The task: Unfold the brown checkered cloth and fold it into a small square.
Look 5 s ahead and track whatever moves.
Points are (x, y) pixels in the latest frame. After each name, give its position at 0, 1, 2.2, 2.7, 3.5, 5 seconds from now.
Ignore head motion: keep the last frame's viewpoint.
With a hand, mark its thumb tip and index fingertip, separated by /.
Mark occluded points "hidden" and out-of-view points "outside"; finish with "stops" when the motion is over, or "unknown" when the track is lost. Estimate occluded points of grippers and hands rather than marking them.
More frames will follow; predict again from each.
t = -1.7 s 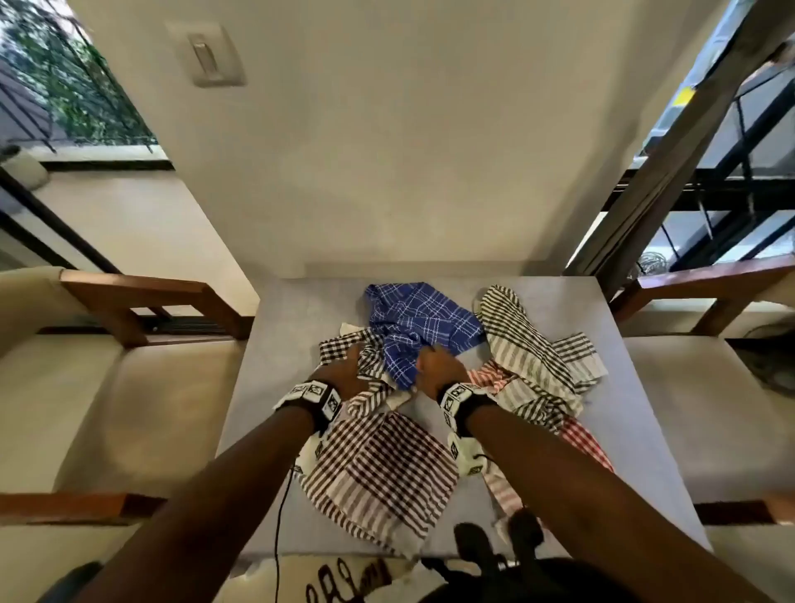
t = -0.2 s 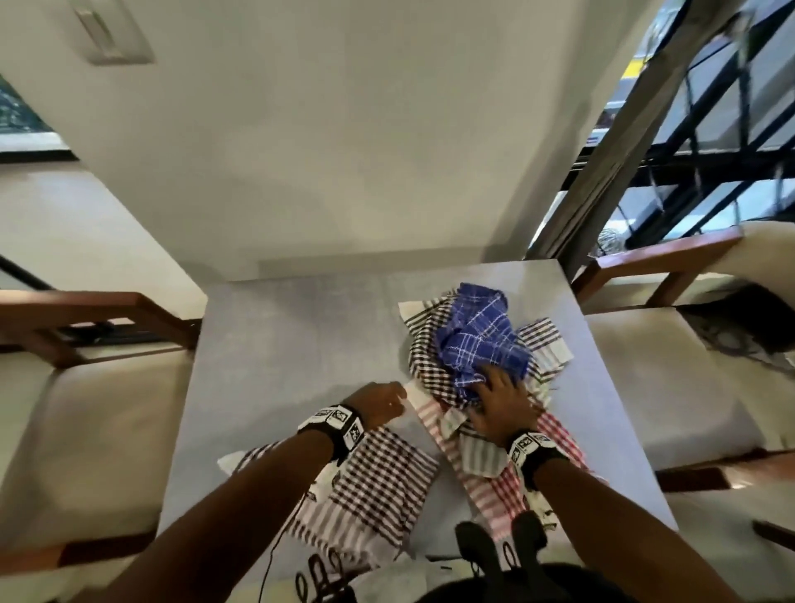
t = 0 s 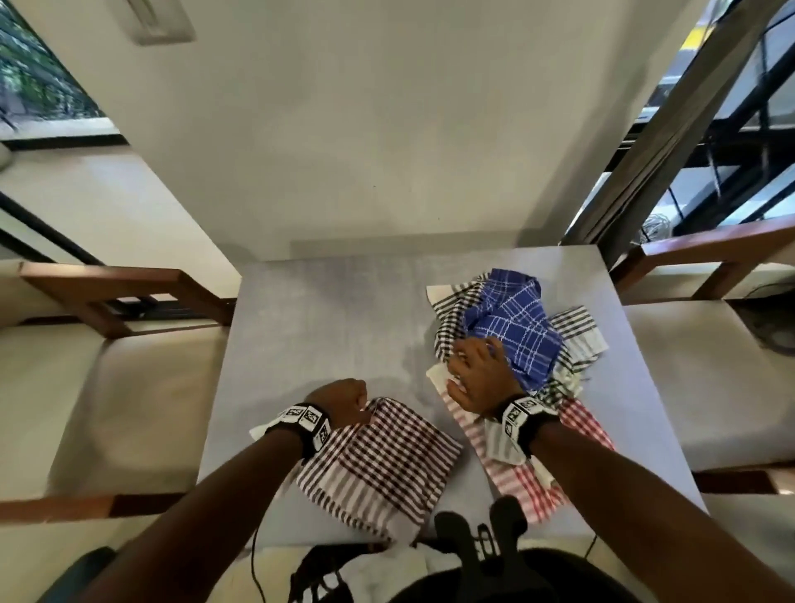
brown checkered cloth: (376, 469) (343, 457) (308, 282) (288, 293) (325, 412) (332, 366)
left hand: (371, 414)/(361, 403) (363, 450)/(370, 421) (217, 220)/(216, 220) (165, 320)/(164, 313) (222, 500)/(222, 498) (318, 393)/(310, 370)
right hand: (452, 385)/(458, 368) (381, 423)/(385, 430) (404, 185)/(410, 192) (425, 288)/(411, 276) (431, 492)/(421, 485) (345, 383)/(359, 351)

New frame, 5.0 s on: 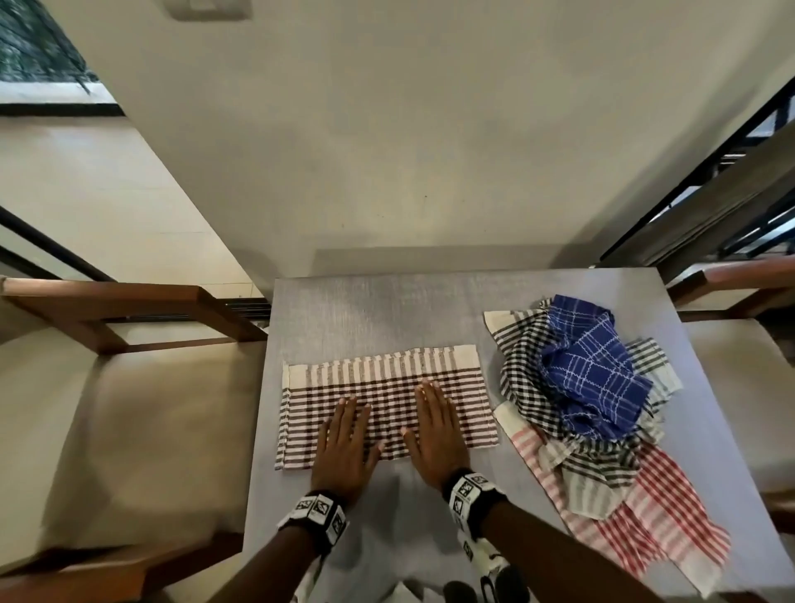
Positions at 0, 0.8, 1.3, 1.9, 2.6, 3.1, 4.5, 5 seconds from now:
brown checkered cloth: (386, 405) (384, 407) (384, 407) (384, 407) (384, 407) (384, 407) (384, 407) (402, 422)
left hand: (380, 442)/(364, 411) (391, 511)/(384, 469) (334, 498)/(299, 465) (346, 465)/(322, 431) (364, 427)/(349, 393) (378, 413)/(369, 376) (345, 429)/(323, 401) (447, 367)/(457, 344)
right hand: (407, 428)/(420, 390) (388, 507)/(392, 466) (452, 483)/(476, 444) (438, 457)/(450, 419) (403, 429)/(408, 393) (396, 408)/(400, 372) (436, 414)/(455, 383) (489, 434)/(505, 435)

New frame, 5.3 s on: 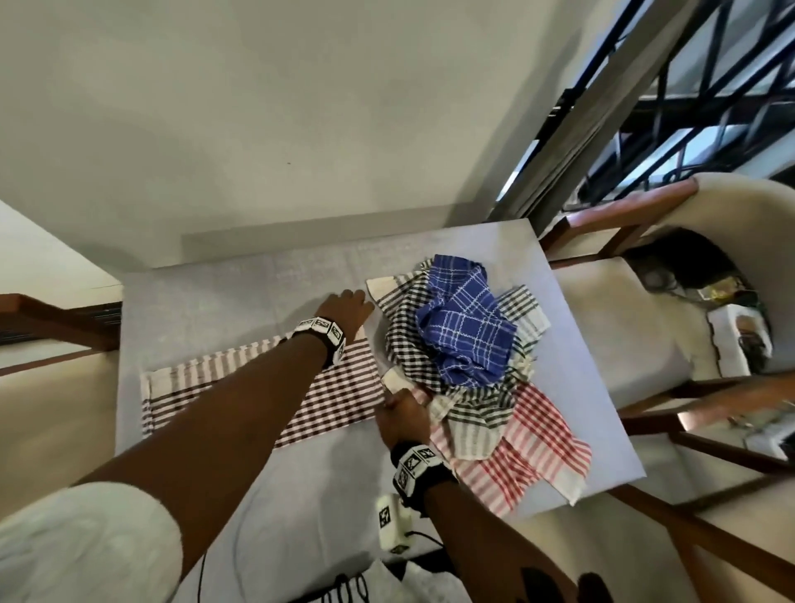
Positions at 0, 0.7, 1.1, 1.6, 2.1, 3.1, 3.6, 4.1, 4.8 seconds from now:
brown checkered cloth: (304, 400) (298, 402) (242, 419) (227, 419) (225, 415) (270, 437) stops
left hand: (349, 323)/(366, 305) (349, 308)/(357, 309) (257, 330)/(263, 325) (159, 388)/(168, 379) (148, 403)/(154, 389) (252, 440)/(248, 411) (249, 434)/(231, 397) (253, 451)/(230, 415) (252, 454)/(228, 417)
right hand: (383, 400)/(390, 404) (386, 395)/(393, 398) (277, 441)/(282, 437) (191, 487)/(199, 479) (172, 491)/(179, 487) (276, 447)/(281, 412) (310, 408)/(322, 368) (284, 442)/(299, 396) (297, 443)/(314, 399)

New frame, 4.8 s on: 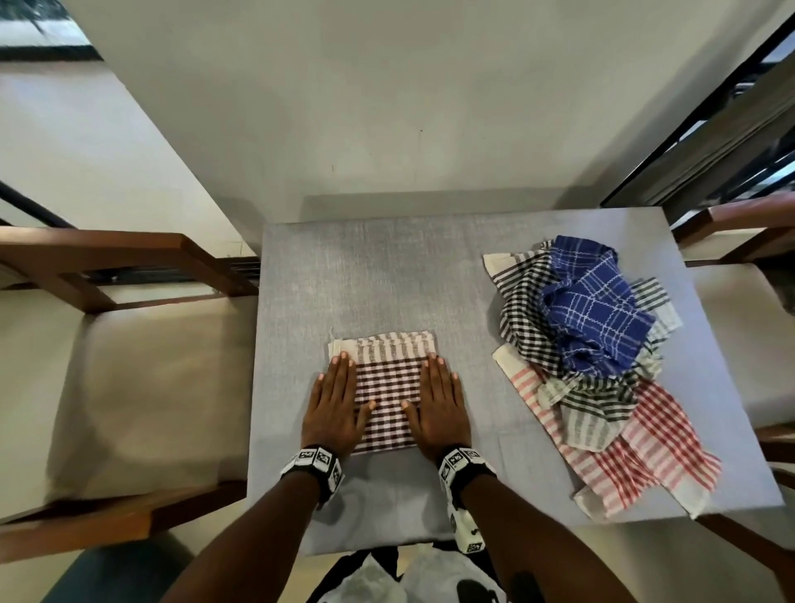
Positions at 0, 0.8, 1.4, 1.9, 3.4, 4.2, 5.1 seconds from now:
brown checkered cloth: (385, 392) (385, 392) (385, 392) (385, 392) (388, 389) (398, 411) (397, 427)
left hand: (370, 404)/(349, 367) (381, 398)/(361, 361) (377, 375)/(359, 344) (390, 399)/(366, 361) (346, 347)/(343, 332) (352, 430)/(354, 414) (346, 470)/(351, 451)
right hand: (409, 401)/(428, 364) (409, 397)/(423, 358) (402, 382)/(414, 344) (400, 398)/(419, 356) (424, 334)/(424, 327) (448, 404)/(444, 399) (446, 457)/(445, 448)

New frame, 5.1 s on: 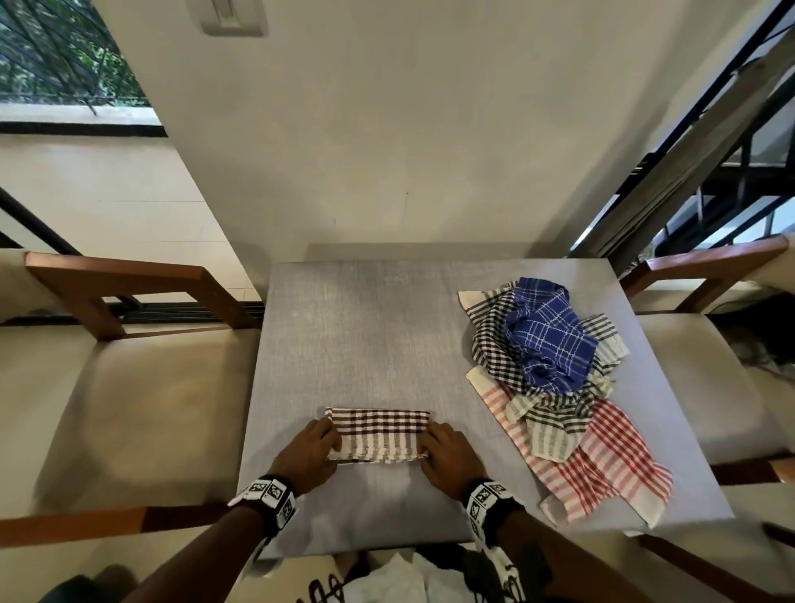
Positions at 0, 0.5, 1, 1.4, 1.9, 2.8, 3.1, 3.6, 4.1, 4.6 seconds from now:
left hand: (331, 474)/(336, 454) (340, 483)/(343, 462) (364, 453)/(365, 417) (369, 453)/(362, 419) (375, 451)/(369, 416) (355, 433)/(338, 406) (373, 438)/(366, 409) (369, 440)/(352, 410) (345, 426)/(323, 391) (349, 434)/(328, 403)
right hand: (423, 463)/(422, 455) (423, 447)/(419, 440) (390, 442)/(388, 405) (381, 454)/(384, 418) (390, 441)/(394, 404) (397, 430)/(409, 395) (377, 438)/(378, 404) (386, 438)/(395, 399) (417, 429)/(426, 393) (419, 433)/(423, 397)

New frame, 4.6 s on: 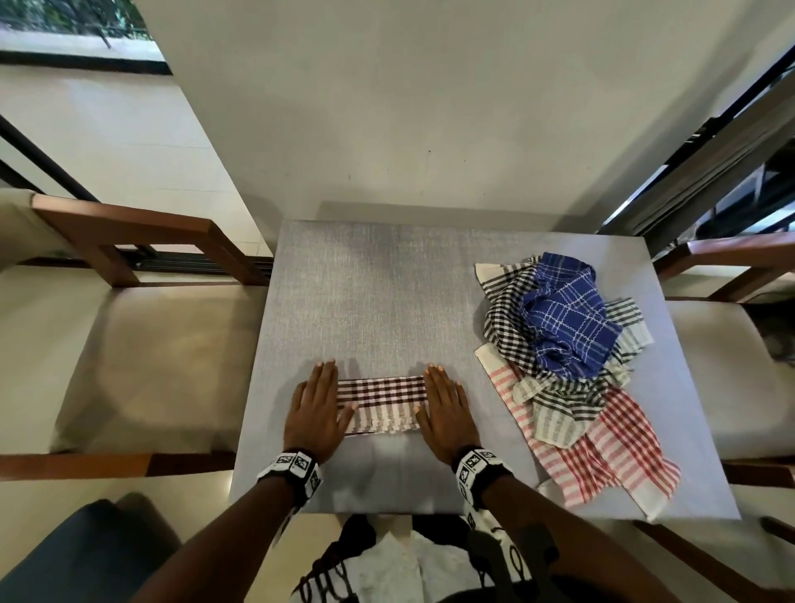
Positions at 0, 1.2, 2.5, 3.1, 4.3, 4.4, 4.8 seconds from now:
brown checkered cloth: (381, 405) (392, 403) (391, 405) (375, 409) (344, 403) stops
left hand: (350, 403)/(331, 369) (382, 385)/(390, 390) (387, 368)/(387, 386) (366, 369)/(386, 392) (319, 420)/(315, 420) (317, 409)/(312, 418) (330, 411)/(339, 378)
right hand: (421, 407)/(428, 372) (434, 386)/(431, 379) (417, 390)/(421, 387) (388, 389)/(392, 378) (327, 413)/(330, 384) (329, 420)/(332, 395) (330, 414)/(340, 377)

